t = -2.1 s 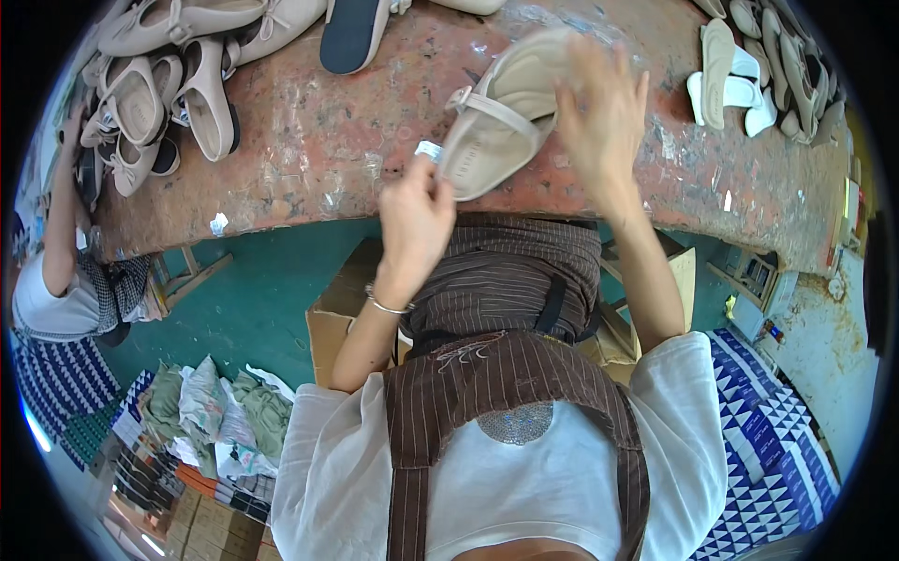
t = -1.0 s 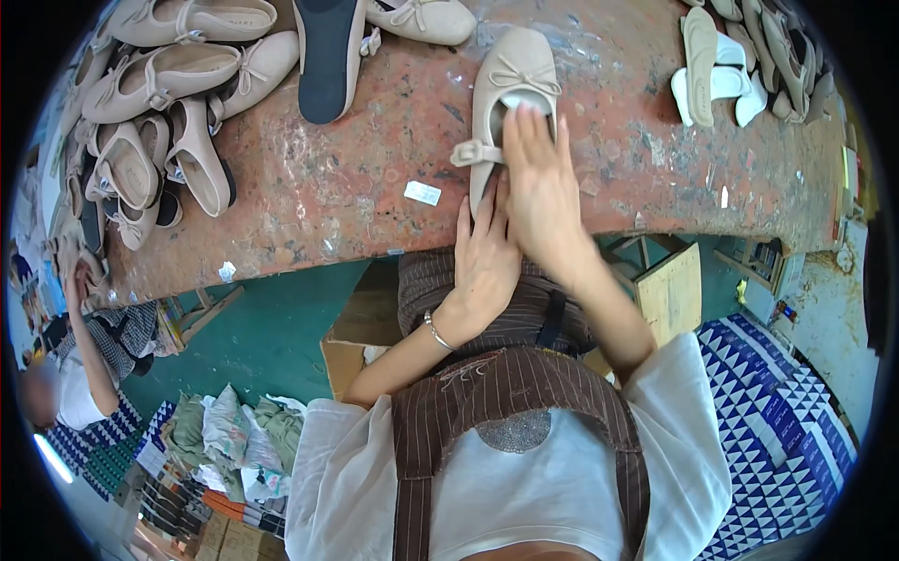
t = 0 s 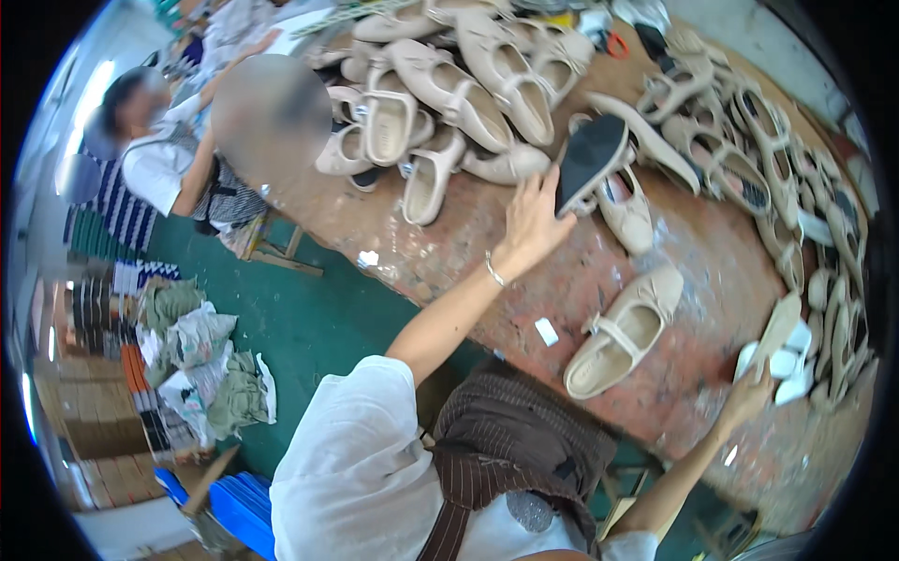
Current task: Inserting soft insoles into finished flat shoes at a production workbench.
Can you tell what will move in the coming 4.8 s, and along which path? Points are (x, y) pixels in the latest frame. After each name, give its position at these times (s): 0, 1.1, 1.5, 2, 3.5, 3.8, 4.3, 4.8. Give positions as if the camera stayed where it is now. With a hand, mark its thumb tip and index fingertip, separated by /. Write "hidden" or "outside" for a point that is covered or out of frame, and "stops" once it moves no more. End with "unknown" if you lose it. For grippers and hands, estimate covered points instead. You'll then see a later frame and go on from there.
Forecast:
beige flat shoe with bow and strap: (624, 331) (582, 299) (401, 56) (389, 61) stops
beige flat shoe with black sole: (591, 161) (556, 236) (376, 10) hidden hidden hidden hidden hidden
beige flat shoe with bow and strap: (716, 161) (716, 161) (716, 161) (716, 161) (552, 311) (557, 317) (558, 324) (560, 326)
beige and white soft insole: (618, 344) (588, 305) hidden hidden hidden hidden hidden hidden
beige and white soft insole: (775, 334) (795, 366) (776, 373) (830, 387) (646, 374) (589, 333) (564, 315) (566, 316)
beige and white soft insole: hidden hidden (769, 400) (738, 366) (731, 324) stops
left hand: (566, 219)/(549, 169) (546, 291)/(564, 276) (360, 72)/(355, 50) (755, 350)/(773, 313) (500, 302)/(493, 278) (514, 309)/(501, 274) (522, 303)/(510, 281) (508, 287)/(507, 284)
right hand: (754, 362)/(767, 357) (760, 380)/(778, 374) (783, 395)/(804, 380) (802, 416)/(821, 393) (616, 373)/(615, 351) (566, 340)/(564, 327) (553, 334)/(551, 323) (549, 338)/(521, 314)

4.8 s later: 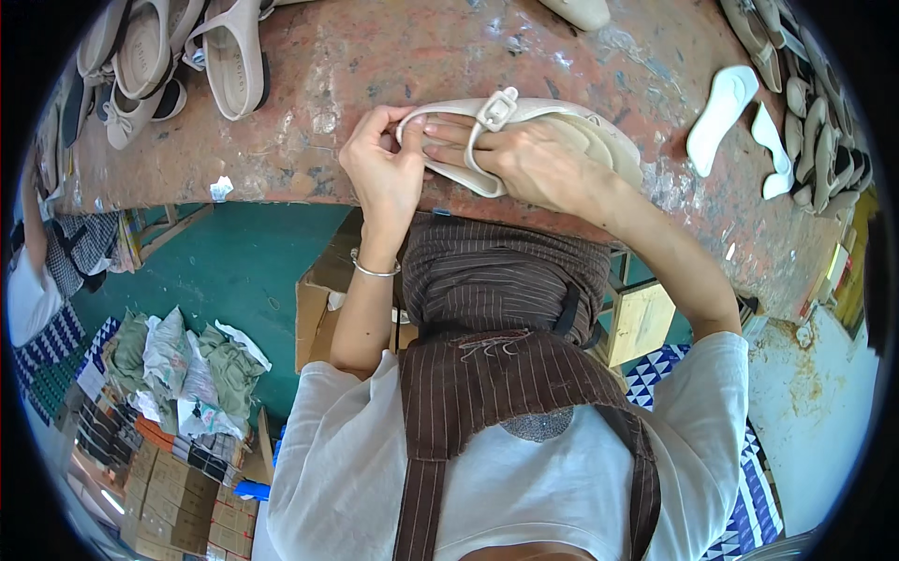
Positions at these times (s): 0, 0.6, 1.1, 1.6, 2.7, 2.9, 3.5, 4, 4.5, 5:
beige flat shoe with bow and strap: (503, 143) (575, 141) (568, 117) (569, 117) hidden hidden hidden hidden hidden hidden
beige flat shoe with bow and strap: (576, 11) (576, 11) (576, 11) (576, 11) (588, 33) (570, 180) (553, 170) (549, 171) (560, 160) (618, 135)
beige and white soft insole: (531, 147) (584, 134) hidden hidden hidden hidden hidden hidden hidden hidden
beige and white soft insole: (721, 119) (721, 119) (721, 119) (721, 119) (741, 201) (725, 218) (587, 189) (584, 184) (594, 177) (628, 197)
left hand: (412, 120)/(409, 116) (525, 215)/(508, 219) (547, 222)/(555, 180) (543, 219)/(551, 187) (572, 76)/(574, 51) (545, 205)/(556, 190) (497, 158)/(466, 121) (485, 136)/(474, 123) (477, 135)/(472, 138) (576, 247)/(588, 205)
right hand: (498, 166)/(446, 148) (622, 97)/(637, 82) (576, 128)/(585, 96) (571, 129)/(577, 107) (740, 185)/(742, 158) (724, 213)/(729, 175) (556, 192)/(551, 181) (536, 188)/(521, 162) (585, 192)/(574, 166) (605, 217)/(614, 189)

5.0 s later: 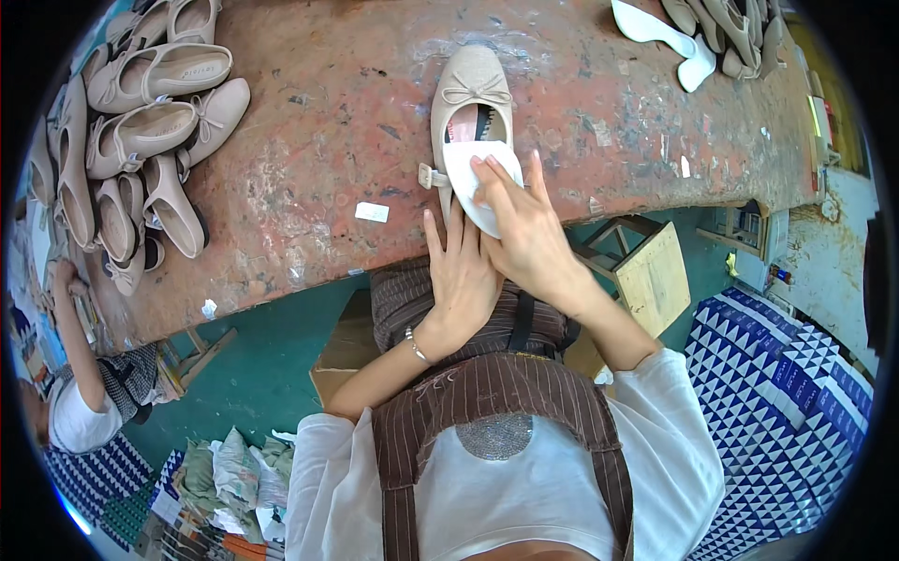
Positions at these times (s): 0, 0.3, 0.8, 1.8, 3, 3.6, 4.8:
beige flat shoe with bow and strap: (472, 129) (464, 130) (473, 130) (307, 89) hidden hidden hidden
beige flat shoe with bow and strap: outside outside outside outside (434, 186) (417, 191) (407, 198)
beige and white soft insole: (480, 180) (479, 157) (478, 122) hidden hidden hidden hidden
beige and white soft insole: (652, 28) (652, 28) (652, 28) (652, 28) (616, 139) (492, 181) (433, 190)
left hand: (499, 249)/(487, 206) (491, 250)/(483, 203) (492, 247)/(486, 212) (289, 220)/(284, 203) (379, 244)/(369, 227) (374, 221)/(331, 201) (344, 207)/(342, 210)
right hand: (496, 208)/(482, 179) (476, 149)/(461, 113) (476, 161)/(467, 114) (621, 58)/(609, 49) (629, 143)/(623, 85) (475, 199)/(452, 191) (435, 218)/(399, 201)

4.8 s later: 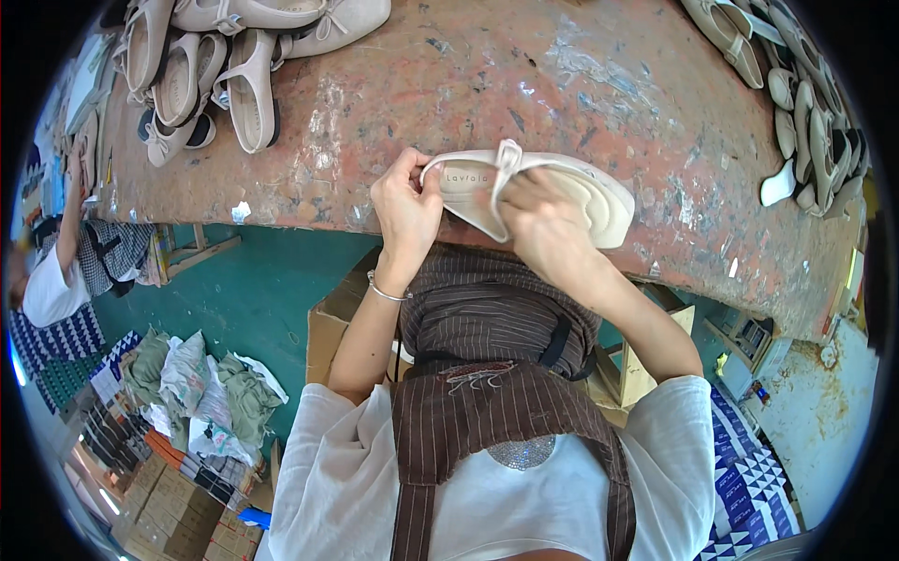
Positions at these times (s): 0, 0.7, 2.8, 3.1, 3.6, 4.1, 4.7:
beige flat shoe with bow and strap: (506, 189) (564, 168) (571, 146) (561, 137) outside hidden hidden
beige and white soft insole: (534, 194) (573, 165) (581, 141) hidden hidden hidden hidden
beige and white soft insole: (778, 184) (778, 184) (778, 184) (778, 184) (781, 182) (760, 165) (687, 132)
beige and white soft insole: hidden hidden hidden hidden (744, 27) (744, 27) (718, 17)
left hand: (433, 168)/(429, 170) (572, 501)/(581, 497) (551, 253)/(561, 219) (542, 243)/(554, 211) (265, 20)/(251, 19) (659, 4)/outside (671, 2)/(690, 11)
right hand: (519, 219)/(493, 188) (601, 144)/(656, 110) (558, 152)/(575, 117) (549, 141)/(548, 133) (766, 170)/(776, 190) (759, 200)/(779, 165) (732, 34)/(725, 16)

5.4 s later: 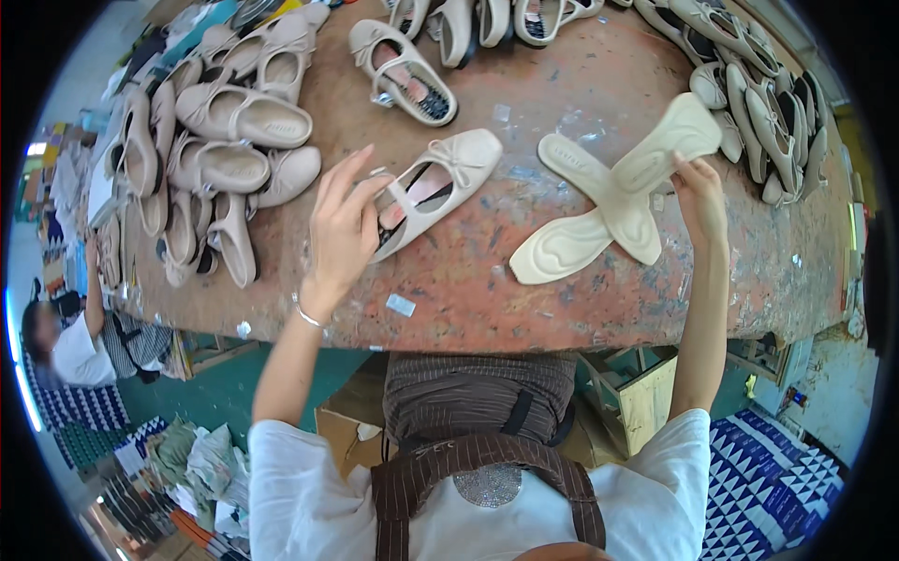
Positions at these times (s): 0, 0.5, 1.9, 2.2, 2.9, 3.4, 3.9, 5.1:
beige flat shoe with bow and strap: (428, 189) (424, 192) (416, 303) (419, 304) (436, 276) (447, 251) (442, 240) (165, 139)
beige and white soft insole: (604, 194) (604, 194) (604, 194) (604, 194) (604, 194) (604, 194) (604, 194) (598, 174)
beige and white soft insole: (666, 144) (646, 217) (428, 303) (428, 301) (441, 269) (437, 293) hidden hidden
left hand: (375, 201)/(388, 181) (403, 243)/(397, 230) (378, 310)/(356, 294) (374, 306)/(366, 299) (402, 325)/(393, 332) (478, 356)/(469, 313) (477, 346)/(464, 308) (213, 165)/(195, 161)
right hand: (677, 157)/(669, 153) (671, 262)/(669, 194) (409, 315)/(399, 309) (414, 329)/(386, 316) (463, 229)/(468, 194) (446, 303)/(436, 264) (443, 273)/(440, 237) (606, 200)/(615, 158)

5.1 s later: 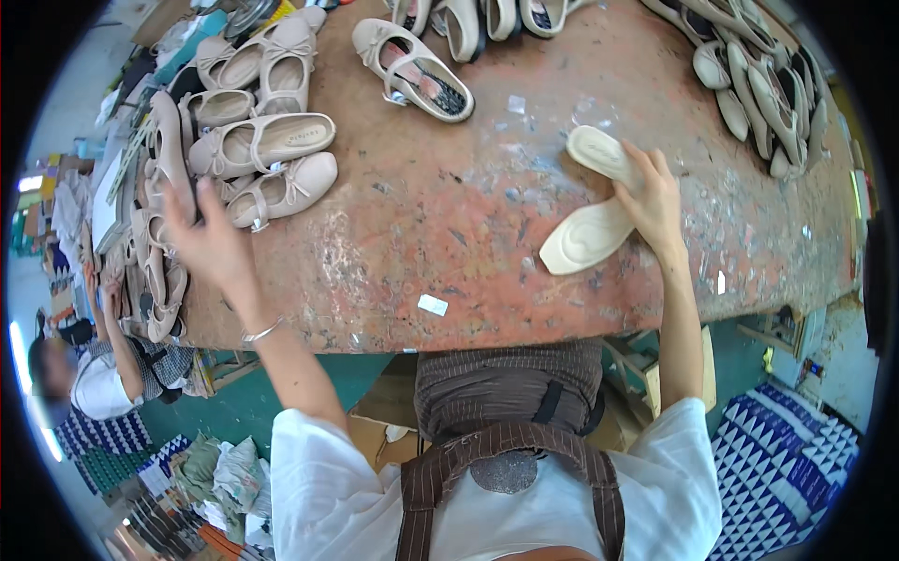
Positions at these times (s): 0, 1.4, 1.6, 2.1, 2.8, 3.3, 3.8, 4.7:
beige flat shoe with bow and strap: (412, 70) (435, 311) (434, 311) (437, 308) (464, 252) (469, 247) (471, 247) (176, 166)
beige flat shoe with bow and strap: (461, 28) hidden hidden hidden hidden hidden hidden (463, 4)
beige and white soft insole: (612, 160) (452, 312) (455, 312) (460, 307) (480, 301) (471, 241) hidden hidden
beige and white soft insole: (590, 234) (590, 234) (590, 234) (590, 234) (590, 234) (590, 234) (590, 234) (604, 215)
left hand: (224, 177)/(204, 175) (400, 325)/(368, 304) (393, 315)/(371, 303) (373, 307)/(371, 303) (495, 352)/(483, 332) (497, 341)/(490, 311) (498, 343)/(490, 315) (456, 34)/(440, 36)
right hand: (624, 185)/(630, 143) (441, 327)/(434, 322) (435, 324)/(426, 320) (434, 335)/(412, 321) (488, 318)/(480, 299) (472, 265)/(461, 239) (463, 253)/(462, 228) (615, 202)/(633, 189)

